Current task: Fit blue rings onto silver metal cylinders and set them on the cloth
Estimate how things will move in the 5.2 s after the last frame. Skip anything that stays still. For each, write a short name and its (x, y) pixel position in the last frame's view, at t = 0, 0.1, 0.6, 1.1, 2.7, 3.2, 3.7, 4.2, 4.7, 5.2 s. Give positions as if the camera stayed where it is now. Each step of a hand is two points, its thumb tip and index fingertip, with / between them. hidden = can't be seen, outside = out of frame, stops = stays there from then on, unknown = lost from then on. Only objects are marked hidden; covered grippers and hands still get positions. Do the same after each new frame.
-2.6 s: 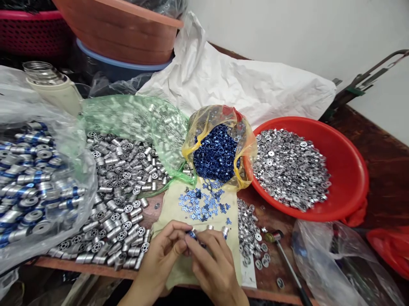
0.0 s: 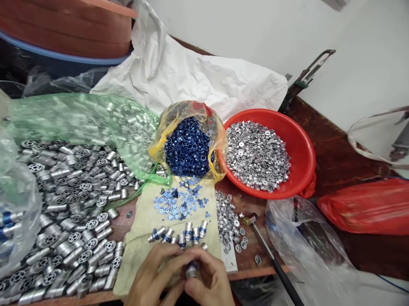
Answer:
silver cylinder with blue ring: (192, 270) (187, 268) (165, 255) (153, 241) (157, 250) (192, 245) (219, 242) (210, 235) (198, 227) (198, 227)
silver cylinder with blue ring: hidden hidden hidden hidden hidden hidden hidden (144, 229) (158, 237) (163, 249)
left hand: (180, 273)/(193, 258) (180, 280)/(193, 264) (162, 263)/(167, 245) (162, 242)/(169, 228) (171, 256)/(173, 247) unknown
right hand: (185, 289)/(178, 258) (183, 294)/(174, 262) (218, 215)/(216, 208) (185, 239)/(178, 234) (174, 260)/(169, 238) unknown

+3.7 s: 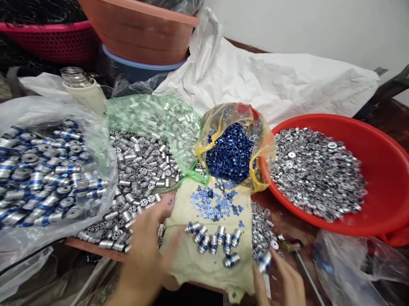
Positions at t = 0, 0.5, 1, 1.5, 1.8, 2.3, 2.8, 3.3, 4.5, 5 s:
silver cylinder with blue ring: (265, 262) (258, 251) (249, 238) stops
silver cylinder with blue ring: hidden (181, 220) (196, 233) (201, 246) (206, 261) (209, 257) (211, 242) (211, 250) (213, 277) (209, 258)
left hand: (182, 233)/(174, 206) (181, 218)/(177, 215) (192, 238)/(197, 228) (202, 241)/(199, 244) (206, 264)/(205, 261) (208, 258)/(204, 252) (211, 243)/(213, 241) (208, 249)/(210, 245) unknown
right hand: (244, 272)/(252, 251) (222, 220)/(215, 213) (206, 241)/(204, 228) (209, 255)/(205, 242) (211, 272)/(209, 259) (248, 236)/(244, 225) (226, 255)/(224, 242) (226, 254)/(220, 244) (210, 285)/(210, 265) (260, 236)/(253, 232)

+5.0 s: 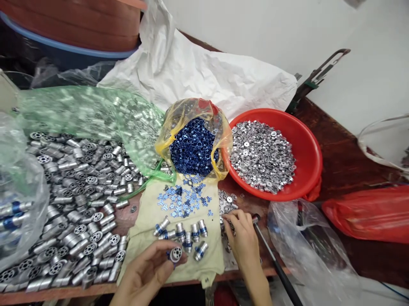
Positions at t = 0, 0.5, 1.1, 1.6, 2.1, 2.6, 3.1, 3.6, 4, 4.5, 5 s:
silver cylinder with blue ring: (175, 254) (184, 251) (177, 249) (179, 251) (217, 247) (209, 219) (210, 220) stops
silver cylinder with blue ring: hidden hidden hidden hidden hidden hidden hidden (143, 221) (177, 247) (176, 243) (181, 245)
left hand: (172, 255)/(178, 249) (184, 256)/(187, 245) (176, 254)/(180, 240) (179, 256)/(181, 244) (176, 269)/(173, 235) (157, 224)/(154, 200) (126, 202)/(126, 189) (142, 222)/(147, 216) (166, 251)/(175, 237) (171, 247)/(175, 237) (174, 251)/(180, 240)
right hand: (226, 219)/(221, 217) (201, 243)/(195, 231) (192, 252)/(183, 243) (194, 251)/(185, 243) (206, 255)/(211, 235) (211, 228)/(211, 213) (184, 191)/(179, 189) (182, 236)/(175, 227) (191, 246)/(190, 229) (228, 208)/(227, 210) (191, 237)/(189, 239)

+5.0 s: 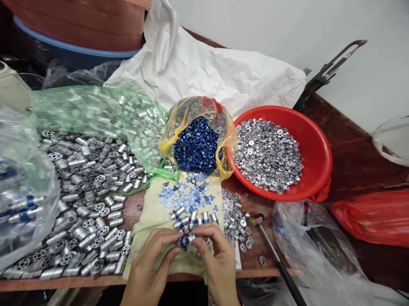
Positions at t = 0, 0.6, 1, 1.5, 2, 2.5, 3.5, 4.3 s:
silver cylinder with blue ring: (185, 241) (187, 247) (181, 269) (174, 256) (172, 250) (167, 249) (169, 251) hidden
left hand: (177, 247)/(183, 237) (172, 251)/(185, 243) (177, 254)/(181, 252) (175, 251)/(181, 252) (173, 250)/(177, 244) (168, 253)/(171, 243) (171, 258)/(174, 250) (133, 187)/(136, 183)
right hand: (194, 234)/(192, 236) (192, 246)/(188, 243) (185, 268)/(188, 250) (227, 213)/(226, 210) (186, 254)/(178, 244) (180, 245)/(176, 239) (180, 262)/(171, 247) (175, 186)/(174, 185)

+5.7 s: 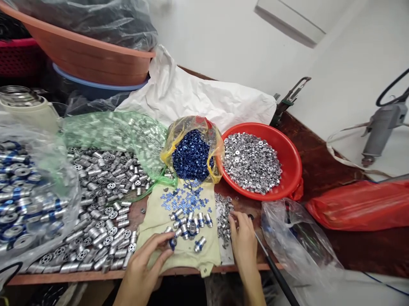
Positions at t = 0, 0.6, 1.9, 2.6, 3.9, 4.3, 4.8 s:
silver cylinder with blue ring: (172, 242) (160, 243) (170, 243) (187, 257) (176, 242) (176, 242) (170, 254)
left hand: (170, 251)/(174, 238) (157, 244)/(160, 234) (168, 242)/(171, 240) (176, 256)/(189, 245) (176, 244)/(180, 237) (174, 244)/(181, 240) (173, 261)/(177, 257)
right hand: (229, 222)/(226, 220) (219, 222)/(216, 218) (181, 249)/(173, 240) (187, 262)/(188, 237) (185, 237)/(182, 236) (185, 240)/(182, 239) (173, 266)/(172, 243)

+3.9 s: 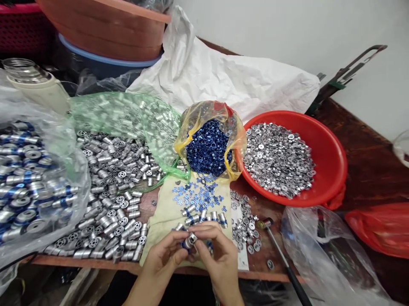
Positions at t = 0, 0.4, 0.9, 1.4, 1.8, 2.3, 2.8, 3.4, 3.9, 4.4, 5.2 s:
small hammer with black grip: (279, 250) (279, 250) (279, 250) (277, 248) (274, 249) (195, 244) (213, 243) (198, 254) (215, 257) (220, 239) (211, 241)
silver cylinder with blue ring: (189, 243) (190, 245) (183, 259) (154, 228) (161, 226) (162, 226) (168, 228) (174, 234) (174, 232) hidden hidden
silver cylinder with blue ring: hidden hidden hidden hidden hidden hidden hidden hidden hidden (184, 227) (178, 233)
left hand: (189, 246)/(193, 238) (187, 248)/(194, 242) (186, 270)/(190, 262) (160, 227)/(163, 216) (166, 226)/(167, 222) (162, 226)/(164, 226) (170, 231)/(173, 224) (170, 234)/(179, 226) (166, 236)/(178, 227) (163, 233)/(167, 221) (180, 232)/(184, 227)
right hand: (199, 240)/(196, 239) (200, 244)/(196, 243) (185, 270)/(186, 248) (258, 236)/(259, 232) (258, 252)/(257, 233) (190, 251)/(176, 226) (207, 249)/(200, 225) (204, 260)/(189, 237) (208, 258)/(192, 236) (220, 252)/(213, 226) (212, 248)/(203, 225)

